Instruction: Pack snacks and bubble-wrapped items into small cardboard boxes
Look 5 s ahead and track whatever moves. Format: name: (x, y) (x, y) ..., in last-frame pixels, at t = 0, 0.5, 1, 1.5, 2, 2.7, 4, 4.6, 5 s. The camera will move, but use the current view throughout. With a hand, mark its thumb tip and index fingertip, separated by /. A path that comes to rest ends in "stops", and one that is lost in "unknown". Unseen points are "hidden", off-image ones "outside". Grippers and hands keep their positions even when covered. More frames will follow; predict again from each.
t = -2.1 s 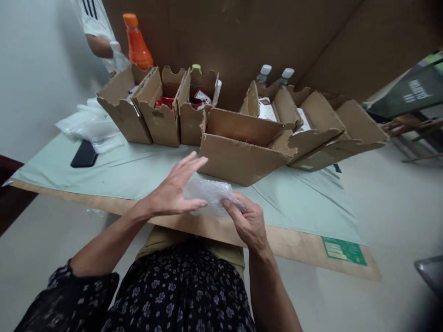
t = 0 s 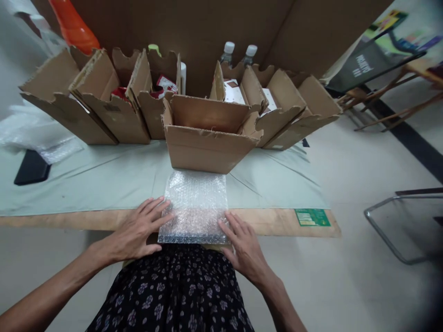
bubble wrap sheet: (195, 207) (201, 202) (201, 199) (201, 196) (201, 196) (199, 194) (196, 199) (164, 187) (165, 189)
left hand: (161, 241)/(177, 215) (172, 212)/(173, 217) (175, 200)/(170, 206) (171, 198)/(171, 203) (171, 196)/(172, 202) (171, 196)/(169, 201) (171, 192)/(166, 191) (139, 166)/(142, 145) (164, 229)/(171, 213)
right hand: (228, 243)/(218, 222) (230, 216)/(233, 199) (230, 198)/(230, 187) (230, 196)/(228, 187) (231, 195)/(228, 187) (227, 195)/(226, 187) (221, 195)/(225, 179) (183, 200)/(183, 185) (182, 199)/(183, 182)

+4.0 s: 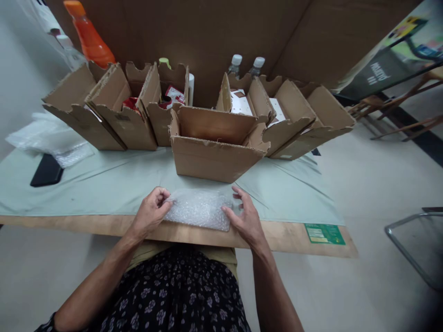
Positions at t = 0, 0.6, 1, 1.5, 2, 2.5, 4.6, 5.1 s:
bubble wrap sheet: (199, 207) (169, 194) (171, 196) (171, 198) (169, 194) (174, 196) hidden (203, 145)
left hand: (173, 200)/(169, 199) (144, 173)/(147, 152) (165, 237)/(173, 221) (161, 227)/(169, 218) (158, 211)/(160, 203) (161, 218)/(164, 206) (184, 151)/(193, 146) (181, 155)/(190, 152)
right hand: (224, 204)/(229, 188) (186, 208)/(186, 192) (185, 206)/(186, 189) (181, 204)/(188, 190) (177, 203)/(177, 185) (181, 204)/(182, 187) unknown

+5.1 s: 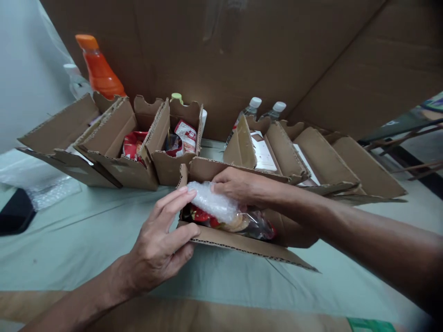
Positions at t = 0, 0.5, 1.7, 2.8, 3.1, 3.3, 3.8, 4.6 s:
bubble wrap sheet: (211, 200) (210, 201) (171, 220) stops
cardboard box with rice cracker packet: (239, 212) (239, 208) (239, 210) (184, 277) (198, 234) (191, 228) (199, 215) (220, 164)
left hand: (184, 231)/(198, 233) (188, 228)/(199, 232) (177, 231)/(160, 189) (145, 314)/(126, 276) unknown
right hand: (215, 189)/(215, 199) (198, 185)/(205, 194) (338, 249)/(328, 232) (245, 329)/(242, 275) (241, 239)/(253, 204) (238, 218)/(251, 189) (240, 212)/(235, 182) (251, 204)/(233, 200)

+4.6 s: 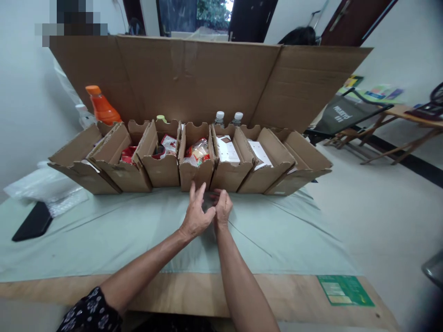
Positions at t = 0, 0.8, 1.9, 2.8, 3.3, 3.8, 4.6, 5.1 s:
cardboard box with rice cracker packet: (197, 161) (188, 147) stops
cardboard box with maroon and white pouch: (161, 155) (158, 154) (208, 201) (205, 192) stops
bubble wrap sheet: hidden hidden (24, 192) (2, 186) (137, 274) (173, 290) (141, 274) (141, 262)
left hand: (212, 208)/(207, 183) (146, 253)/(151, 243) (170, 221)/(166, 201) (27, 194)/(29, 193) (105, 262)/(127, 257) (149, 272)/(152, 246) (139, 235)/(149, 220) (133, 314)/(142, 290)
right hand: (224, 188)/(213, 190) (169, 166)/(167, 162) (226, 228)/(230, 222) (230, 237)/(230, 231) (171, 278)/(177, 236) (194, 274)/(195, 267) (174, 330)/(173, 325) (165, 291)/(153, 292)

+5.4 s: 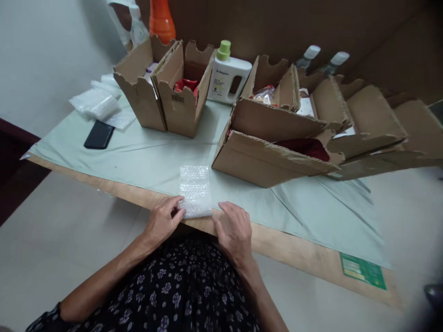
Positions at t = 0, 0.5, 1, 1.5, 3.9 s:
bubble wrap sheet: (195, 192) (196, 191) (195, 192) (191, 188) (274, 151)
left hand: (182, 208)/(185, 199) (184, 212)/(189, 203) (185, 206)/(190, 195) (177, 197)/(175, 186) (234, 170)/(226, 130)
right hand: (213, 213)/(212, 201) (204, 211)/(195, 206) (204, 208)/(194, 202) (204, 201)/(197, 195) (373, 154)/(359, 147)

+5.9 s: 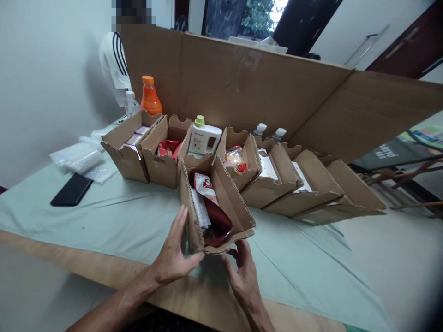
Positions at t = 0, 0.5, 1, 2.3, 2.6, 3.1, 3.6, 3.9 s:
cardboard box with maroon and white pouch: (213, 205) (196, 174) (203, 163) (200, 149) stops
cardboard box with red snack bags: (166, 151) (166, 151) (166, 151) (163, 187) (208, 241) (224, 201) (233, 197) (233, 197)
left hand: (199, 251)/(186, 208) (180, 201)/(176, 188) (193, 199)/(192, 192) (122, 227)/(116, 214) (143, 259)/(141, 229) (185, 219)/(188, 202) (106, 191)/(110, 184) (101, 180)/(104, 181)
right hand: (223, 252)/(230, 231) (207, 223)/(211, 203) (207, 229)/(202, 218) (177, 217)/(167, 219) (274, 257)/(268, 228) (245, 236)/(245, 224) (245, 251)/(242, 244) (246, 251)/(243, 245)

